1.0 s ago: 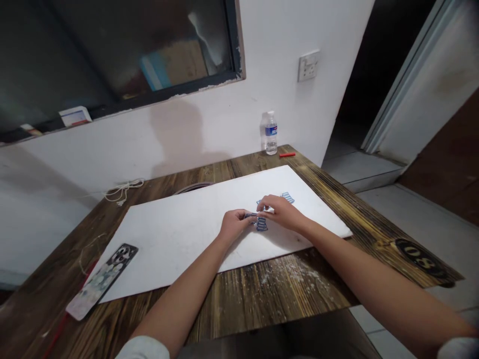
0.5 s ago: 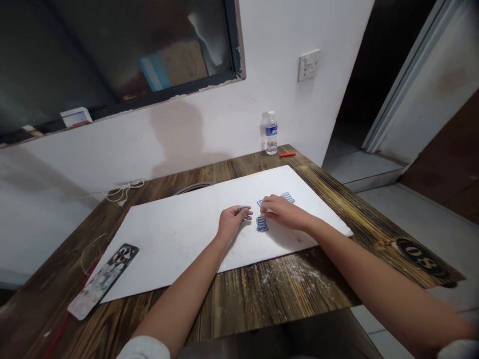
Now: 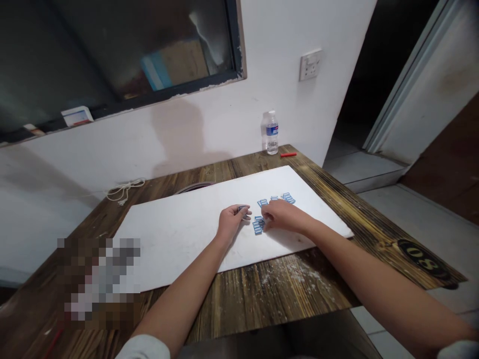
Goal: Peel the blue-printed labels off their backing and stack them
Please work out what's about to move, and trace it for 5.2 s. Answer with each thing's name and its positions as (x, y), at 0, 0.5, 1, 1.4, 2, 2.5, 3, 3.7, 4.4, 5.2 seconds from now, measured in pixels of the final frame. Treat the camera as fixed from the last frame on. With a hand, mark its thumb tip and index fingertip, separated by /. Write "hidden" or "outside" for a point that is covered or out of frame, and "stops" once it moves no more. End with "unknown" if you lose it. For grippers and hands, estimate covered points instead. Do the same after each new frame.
blue-printed label sheet: (258, 225) (256, 219) (257, 217) (254, 211) (254, 207) (255, 209) (253, 210) (263, 227) stops
blue-printed label sheet: (288, 198) (288, 198) (288, 198) (288, 198) (288, 198) (288, 198) (288, 198) (288, 198) (287, 198) (262, 201)
left hand: (250, 208)/(249, 208) (255, 214)/(256, 215) (246, 206)/(247, 209) (251, 209)/(251, 207) (254, 211)/(253, 211) (255, 213)/(250, 216) (254, 213)/(251, 215) (238, 202)/(242, 205) (238, 204)/(242, 207) (249, 208)/(250, 206)
right hand: (265, 230)/(267, 221) (259, 219)/(264, 220) (260, 225)/(257, 223) (254, 218)/(252, 211) (256, 209)/(259, 212) (255, 211)/(258, 212) (256, 209)/(256, 210) (263, 231)/(261, 234) (287, 203)/(290, 202) (268, 202)/(265, 200)

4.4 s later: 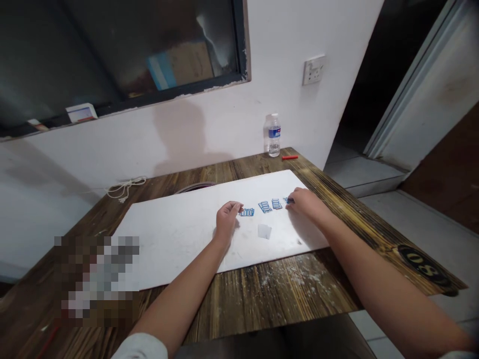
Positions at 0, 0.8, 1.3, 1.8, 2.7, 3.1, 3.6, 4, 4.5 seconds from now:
blue-printed label sheet: (288, 200) (263, 203) (255, 210) (256, 207) (256, 208) (255, 208) (256, 212) (258, 220) (266, 232)
left hand: (239, 204)/(243, 207) (250, 209)/(251, 207) (255, 215)/(253, 216) (255, 213)/(254, 220) (253, 211)/(252, 217) (254, 213)/(249, 218) (258, 220)/(251, 221) (261, 222)/(259, 221) (256, 233)/(265, 235)
right hand: (288, 206)/(291, 204) (269, 204)/(266, 202) (257, 216)/(261, 214) (257, 211)/(261, 217) (260, 208)/(264, 215) (258, 210)/(262, 215) (258, 217)/(262, 217) (260, 226)/(267, 222) (277, 188)/(276, 194)

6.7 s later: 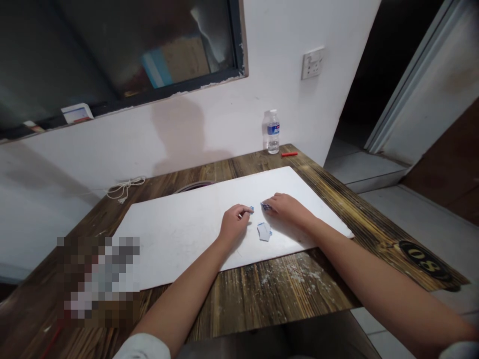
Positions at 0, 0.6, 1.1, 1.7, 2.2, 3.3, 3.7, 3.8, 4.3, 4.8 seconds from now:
blue-printed label sheet: (249, 209) (249, 209) (249, 209) (248, 210) (249, 214) (249, 213) (249, 214) (249, 214) (255, 216) (260, 223)
blue-printed label sheet: (266, 206) (267, 203) (267, 205) (261, 219) (267, 225) stops
left hand: (246, 214)/(254, 213) (247, 214)/(254, 213) (247, 214)/(254, 213) (243, 211)/(249, 208) (254, 218)/(255, 211) (252, 218)/(252, 214) (249, 216)/(253, 214) (248, 216)/(252, 214) (256, 218)/(259, 211) (266, 228)/(268, 216)
right hand: (269, 209)/(265, 208) (272, 205)/(267, 204) (275, 208)/(271, 207) (269, 215)/(261, 217) (267, 215)/(267, 223) (265, 209)/(266, 215) stops

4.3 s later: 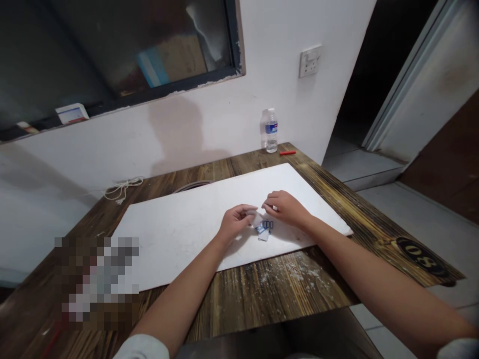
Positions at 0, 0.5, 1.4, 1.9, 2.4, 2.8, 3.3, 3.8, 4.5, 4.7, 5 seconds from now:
left hand: (255, 217)/(258, 210) (265, 227)/(267, 215) (258, 224)/(262, 216) (260, 226)/(262, 219) (261, 226)/(260, 211) (249, 215)/(251, 210) (254, 221)/(261, 217) (259, 222)/(251, 201) (241, 211)/(245, 204) (264, 231)/(267, 213) (251, 219)/(258, 215)
right hand: (264, 206)/(267, 212) (264, 205)/(268, 212) (264, 204)/(270, 211) (265, 204)/(270, 212) (265, 203)/(270, 211) (265, 203)/(271, 211) (264, 202)/(259, 200) (265, 205)/(253, 204) (272, 200)/(264, 205) stops

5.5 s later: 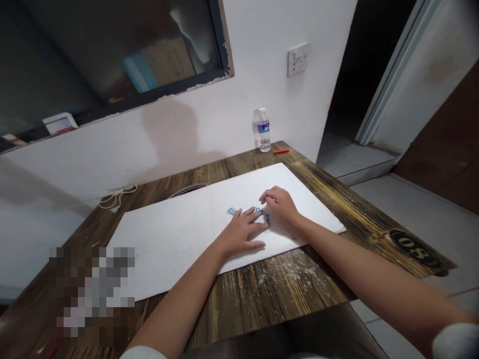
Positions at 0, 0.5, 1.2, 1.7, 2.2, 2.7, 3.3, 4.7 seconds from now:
left hand: (264, 244)/(268, 226) (250, 221)/(247, 205) (257, 230)/(256, 208) (244, 215)/(242, 204) (245, 217)/(251, 209) (265, 248)/(268, 216) (262, 244)/(262, 210) (239, 214)/(244, 208)
right hand: (268, 198)/(260, 204) (268, 199)/(260, 204) (268, 206)/(264, 209) (259, 216)/(262, 211) (267, 211)/(269, 206) (266, 216)/(266, 206) (265, 225)/(263, 217) (265, 195)/(268, 201)

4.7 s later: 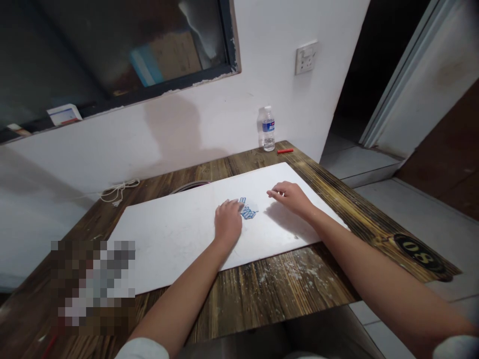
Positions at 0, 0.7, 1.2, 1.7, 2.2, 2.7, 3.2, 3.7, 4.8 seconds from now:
left hand: (241, 212)/(246, 205) (242, 211)/(244, 203) (236, 212)/(239, 202) (249, 218)/(251, 213) (258, 228)/(260, 222) (256, 223)/(254, 204) (237, 212)/(237, 202) (235, 212)/(241, 204) (250, 217)/(255, 216)
right hand: (268, 193)/(270, 200) (268, 224)/(267, 212) (266, 196)/(274, 200) (266, 194)/(273, 201) (266, 195)/(272, 201) (266, 214)/(262, 216) (266, 200)/(265, 203) (267, 197)/(266, 201) (265, 202)/(267, 205)

